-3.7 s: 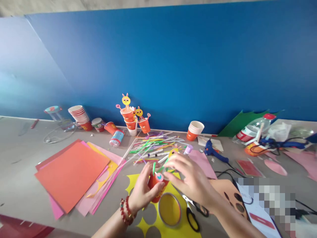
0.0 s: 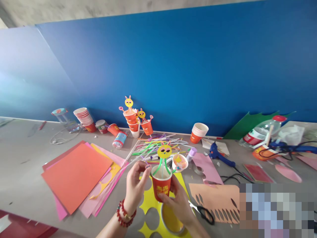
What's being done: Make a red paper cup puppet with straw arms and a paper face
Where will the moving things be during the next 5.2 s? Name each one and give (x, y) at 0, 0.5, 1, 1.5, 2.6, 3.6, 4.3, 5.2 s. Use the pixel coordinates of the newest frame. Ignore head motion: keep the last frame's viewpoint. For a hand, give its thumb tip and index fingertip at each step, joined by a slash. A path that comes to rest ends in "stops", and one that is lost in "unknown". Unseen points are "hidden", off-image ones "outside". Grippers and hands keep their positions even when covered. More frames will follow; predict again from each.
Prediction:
left hand: (149, 167)/(149, 169) (147, 166)/(148, 172) (149, 169)/(149, 170) (149, 167)/(150, 169) (158, 181)/(156, 164) (158, 181)/(156, 165) (156, 177)/(157, 165) (158, 181)/(159, 167)
right hand: (159, 192)/(162, 175) (158, 194)/(161, 176) (158, 194)/(162, 176) (159, 194)/(162, 176) (178, 177)/(176, 170) (181, 174)/(179, 178) (176, 177)/(174, 174) (161, 193)/(159, 179)

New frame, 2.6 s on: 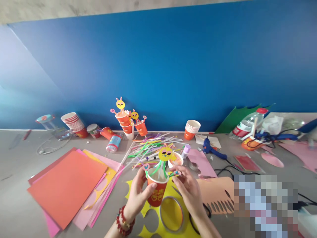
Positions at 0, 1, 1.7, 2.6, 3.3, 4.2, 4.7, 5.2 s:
red cup puppet with yellow face and green straw arms: (157, 188) (156, 190) (156, 188) (158, 189) (145, 177) (150, 182) (141, 175) (152, 182)
left hand: (154, 182)/(152, 165) (154, 182)/(151, 166) (152, 178)/(152, 166) (154, 183)/(154, 168) (141, 172)/(145, 168) (148, 180)/(150, 172) (138, 170)/(145, 164) (149, 180)/(152, 173)
right hand: (173, 176)/(171, 169) (177, 172)/(175, 177) (171, 176)/(170, 173) (158, 194)/(156, 179) (149, 199)/(151, 211) (151, 194)/(155, 204) (148, 202)/(153, 211) (151, 194)/(154, 204)

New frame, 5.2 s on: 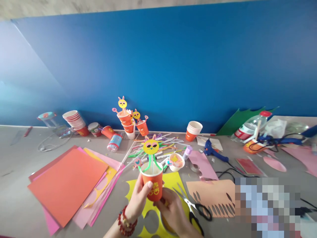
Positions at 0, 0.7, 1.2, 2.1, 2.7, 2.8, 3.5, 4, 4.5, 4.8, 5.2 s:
red cup puppet with yellow face and green straw arms: (153, 183) (145, 176) (154, 188) (152, 182) (149, 180) (150, 181) (148, 179) (151, 182) (155, 182) (150, 178) (157, 189)
left hand: (150, 180)/(154, 173) (142, 174)/(144, 161) (150, 187)/(155, 170) (148, 181)/(151, 167) (145, 179)/(150, 170) (147, 180)/(151, 171) (145, 176)/(149, 169) (148, 181)/(152, 171) (158, 189)/(157, 174) (154, 182)/(153, 167) (159, 205)/(156, 174)
right hand: (152, 195)/(154, 205) (150, 201)/(156, 211) (154, 200)/(152, 204) (150, 199)/(155, 206) (149, 201)/(156, 209) (149, 198)/(155, 207) (147, 206)/(151, 215) (149, 201)/(152, 211) (154, 196)/(156, 205) (155, 194)/(157, 201) (157, 201)/(160, 187)

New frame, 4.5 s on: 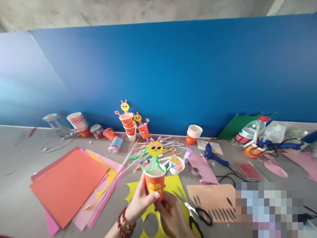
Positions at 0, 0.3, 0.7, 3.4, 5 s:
red cup puppet with yellow face and green straw arms: (155, 184) (150, 179) (157, 191) hidden hidden
light blue and pink container: (116, 145) (116, 145) (116, 145) (127, 145) (122, 143)
left hand: (158, 190)/(157, 176) (154, 184)/(154, 169) (159, 206)/(157, 175) (129, 149)/(128, 141) (125, 145)/(119, 140)
right hand: (154, 198)/(156, 208) (155, 196)/(156, 203) (157, 203)/(160, 189) unknown

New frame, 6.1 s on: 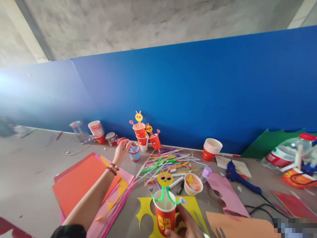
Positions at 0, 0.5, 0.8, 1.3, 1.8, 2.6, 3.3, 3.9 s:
left hand: (131, 143)/(130, 141) (138, 151)/(131, 143) (136, 149)/(133, 147) (134, 144)/(132, 147) (130, 143)/(133, 143) (138, 152)/(137, 155) (139, 150)/(134, 157) (138, 150)/(138, 151)

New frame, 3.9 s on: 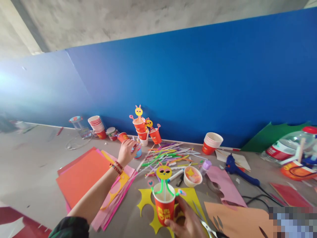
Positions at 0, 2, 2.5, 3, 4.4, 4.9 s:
red cup puppet with pink face and purple straw arms: (123, 138) (123, 138) (114, 136) (130, 137) (133, 142) (133, 141)
left hand: (138, 145)/(139, 145) (124, 138)/(123, 136) (121, 141)/(111, 133) (134, 142)/(127, 133) (138, 147)/(128, 139) (138, 146)/(132, 138)

